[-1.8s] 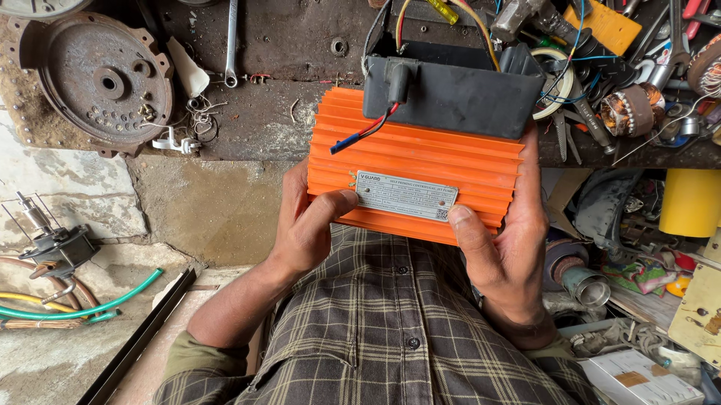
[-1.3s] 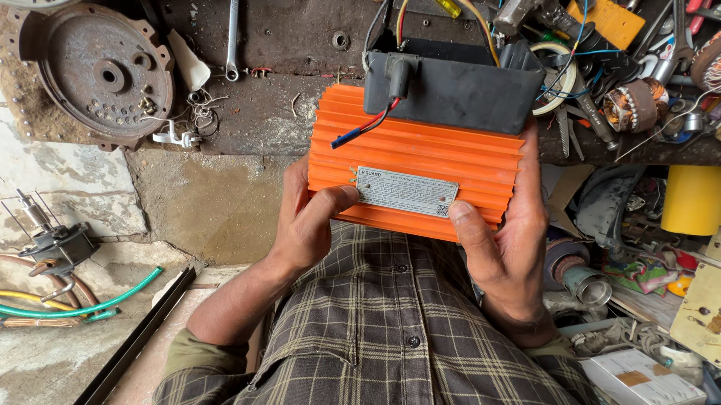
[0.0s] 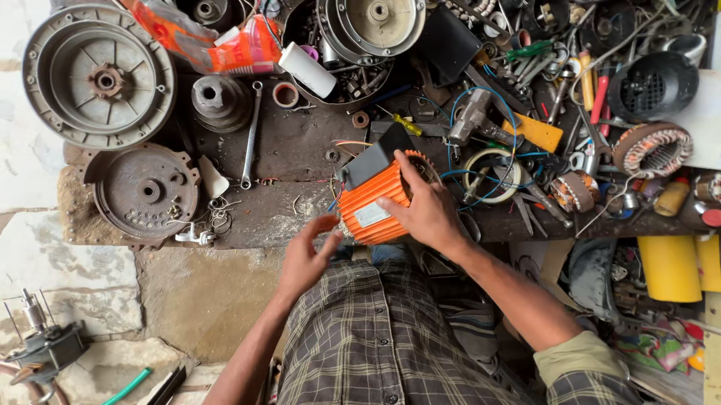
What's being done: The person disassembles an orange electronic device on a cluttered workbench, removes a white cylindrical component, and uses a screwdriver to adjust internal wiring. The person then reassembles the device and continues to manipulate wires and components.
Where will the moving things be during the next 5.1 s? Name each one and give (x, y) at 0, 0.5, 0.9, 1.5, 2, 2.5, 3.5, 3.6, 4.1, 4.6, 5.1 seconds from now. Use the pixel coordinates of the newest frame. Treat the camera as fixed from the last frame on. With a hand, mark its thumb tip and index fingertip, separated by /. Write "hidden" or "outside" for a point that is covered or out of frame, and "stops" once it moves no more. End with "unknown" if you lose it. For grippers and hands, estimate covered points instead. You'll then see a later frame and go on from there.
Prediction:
orange finned motor housing with black terminal box: (377, 194) (364, 204) (377, 198) (368, 182) (370, 183) (368, 182) (367, 220) (367, 220) (342, 207) (335, 216) (332, 215)
green-handled screwdriver: hidden hidden hidden hidden (462, 147) (458, 161) (449, 196) (449, 197) (402, 192) (369, 188) (365, 186)
steel-headed hammer with dark handle: (473, 118) (473, 118) (473, 118) (473, 118) (480, 82) (478, 91) stops
left hand: (341, 235)/(332, 217) (338, 238)/(331, 165) (359, 237)/(351, 173) (367, 221)/(351, 164) (368, 223)/(354, 164) (378, 219)/(364, 166) (375, 215)/(290, 192) (371, 198)/(334, 177) (369, 213)/(367, 196) (367, 208)/(363, 194) (366, 203)/(363, 191)
right hand: (381, 204)/(401, 153) (367, 251)/(372, 199) (381, 240)/(397, 186) (456, 146)/(469, 130) (492, 116)/(511, 107) (462, 147)/(467, 141) (462, 161)/(448, 152) (446, 173)/(438, 157) (406, 210)/(396, 175) (365, 203)/(354, 169) (366, 198)/(348, 169)

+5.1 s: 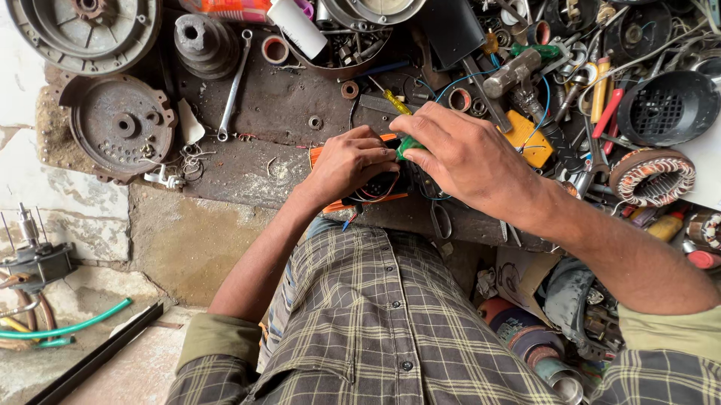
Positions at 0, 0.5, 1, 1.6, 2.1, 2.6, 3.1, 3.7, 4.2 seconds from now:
green-handled screwdriver: (408, 147) (407, 152) (409, 161) (407, 173) (411, 170) (416, 167) (424, 171) stops
left hand: (395, 170)/(393, 156) (395, 170)/(394, 156) (394, 173)/(396, 159) (390, 176)/(399, 166) (391, 179)/(388, 172) (407, 180)/(403, 166) (411, 181)/(415, 170) (413, 183)/(423, 161) (410, 180)/(414, 165)
right hand: (407, 160)/(397, 125) (406, 164)/(400, 128) (401, 169)/(412, 150) (427, 189)/(438, 198) (428, 168)/(405, 173) (426, 195)/(442, 183) (428, 192)/(430, 179) (432, 182)/(428, 169) (422, 193)/(440, 167)

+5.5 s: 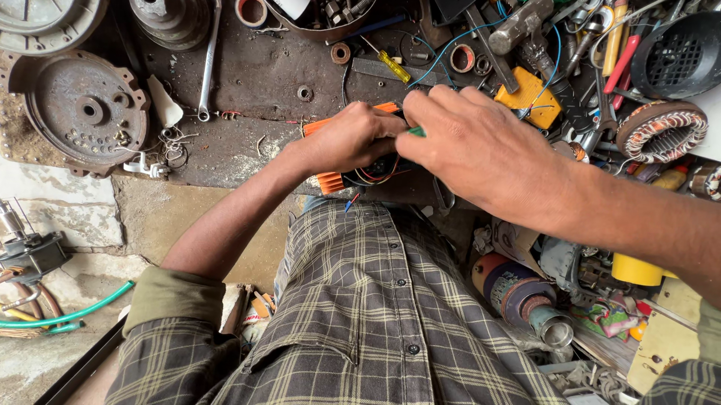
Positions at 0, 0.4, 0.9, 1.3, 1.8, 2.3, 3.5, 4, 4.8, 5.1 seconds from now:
orange finned motor housing with black terminal box: (358, 151) (351, 151) (349, 150) (354, 149) (356, 149) (354, 148) (351, 138) stops
green-handled screwdriver: (415, 132) (410, 129) (405, 145) (426, 144) (483, 148) (514, 150) (454, 138) (407, 138) (358, 144) (354, 149)
left hand: (400, 153)/(407, 136) (394, 150)/(396, 136) (379, 143)/(379, 140) (376, 140)/(381, 142) (378, 144)/(366, 151) (380, 153)/(372, 155) (68, 138)/(67, 133) (227, 146)/(227, 118) (351, 184)/(351, 141) (350, 184)/(352, 133)
right hand: (417, 168)/(421, 144) (416, 161)/(411, 140) (405, 170)/(430, 149) (430, 169)/(451, 146) (506, 166)/(516, 134) (542, 154)/(558, 141) (481, 138)/(491, 128) (421, 149)/(436, 130) (351, 153)/(379, 141) (362, 168)/(383, 152)

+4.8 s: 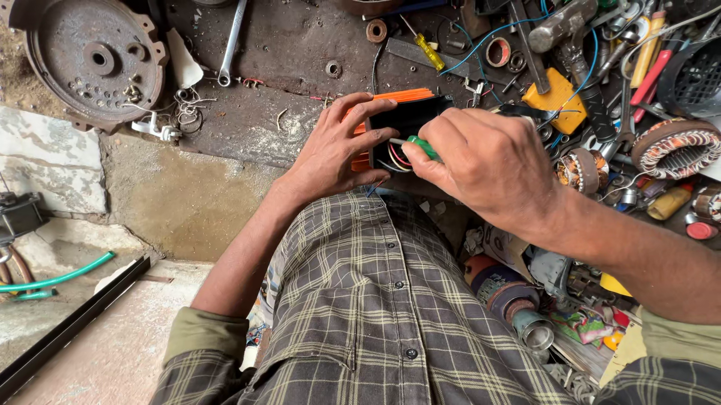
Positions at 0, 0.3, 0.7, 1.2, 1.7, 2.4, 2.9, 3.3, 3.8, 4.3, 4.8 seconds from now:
orange finned motor housing with black terminal box: (392, 130) (391, 129) (382, 136) (379, 141) (379, 137) (379, 134) (382, 134) (405, 135) (392, 133) stops
green-handled screwdriver: (417, 145) (410, 149) (408, 146) (404, 142) (402, 142) (407, 134) (411, 128) (386, 125) (269, 92) (280, 103) (289, 104)
left hand: (385, 179)/(393, 136) (385, 180)/(397, 128) (381, 182)/(396, 130) (385, 157)/(399, 137) (386, 147)/(391, 136) (392, 141)/(390, 124) (392, 144)/(388, 124) (397, 142)/(399, 129) (336, 120)/(338, 109) (333, 131)/(333, 119) (338, 132)/(337, 120)
right hand: (408, 154)/(441, 144) (416, 171)/(441, 156) (430, 172)/(425, 162) (414, 171)/(393, 144) (410, 174)/(402, 151) (406, 170)/(420, 141) (417, 158)/(415, 136) (464, 92)/(467, 91) (390, 143)/(391, 134) (397, 144)/(399, 142) (401, 138)/(401, 142)

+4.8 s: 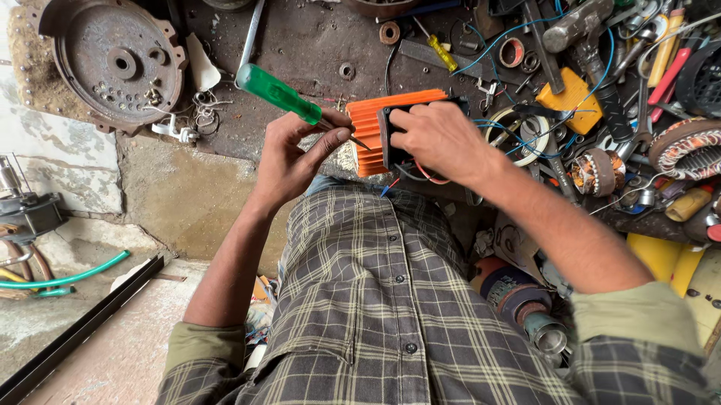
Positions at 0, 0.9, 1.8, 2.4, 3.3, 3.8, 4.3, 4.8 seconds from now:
orange finned motor housing with black terminal box: (400, 135) (390, 139) (378, 136) (369, 147) (386, 147) (377, 137) stops
green-handled screwdriver: (299, 106) (287, 117) (422, 159) (433, 165) (447, 151) (438, 123) (425, 86) (425, 86)
small yellow-handled screwdriver: (440, 52) (440, 52) (440, 52) (440, 52) (440, 52) (440, 52) (440, 52) (421, 39)
left hand: (347, 135)/(345, 122) (331, 147)/(332, 135) (386, 165)/(386, 142) (365, 198)/(360, 120) (361, 170)/(341, 126) (333, 141)/(336, 126) (240, 107)/(256, 90) (83, 72)/(104, 78)
right hand: (409, 141)/(409, 145) (399, 139)/(399, 131) (418, 179)/(429, 158) (440, 179)/(435, 147) (448, 155)/(456, 148) (419, 106)/(404, 101) (293, 112)/(279, 87) (433, 49)/(442, 36)

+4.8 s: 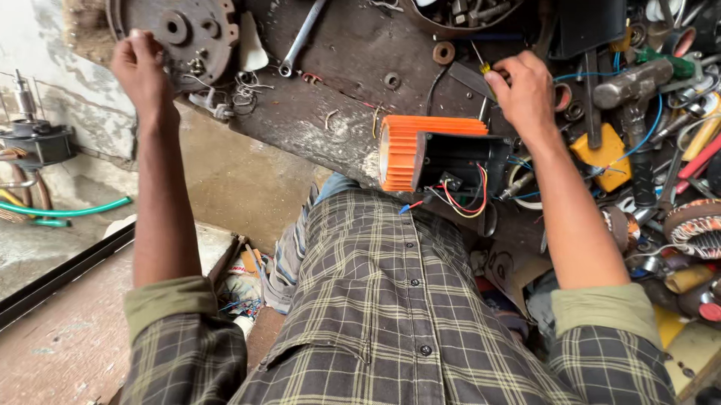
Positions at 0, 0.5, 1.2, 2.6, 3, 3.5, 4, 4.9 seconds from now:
orange finned motor housing with black terminal box: (442, 161) (442, 161) (427, 164) (423, 161) (447, 165) (453, 160) (432, 153) (432, 153)
small yellow-handled screwdriver: (486, 70) (515, 96) (434, 174) (437, 174) (454, 177) (476, 181) (440, 178) (517, 124)
left hand: (138, 27)/(157, 37) (188, 72)/(187, 61) (407, 213)/(414, 137) (392, 208)/(421, 144) (424, 213)/(470, 151) (417, 203)/(445, 132) (417, 185)/(429, 162) (189, 80)/(181, 61)
right hand: (488, 77)/(499, 67) (503, 101)/(509, 85) (428, 183)/(433, 164) (420, 183)/(426, 165) (460, 184)/(462, 173) (465, 181)/(465, 168) (429, 179)/(431, 162) (525, 136)/(538, 116)

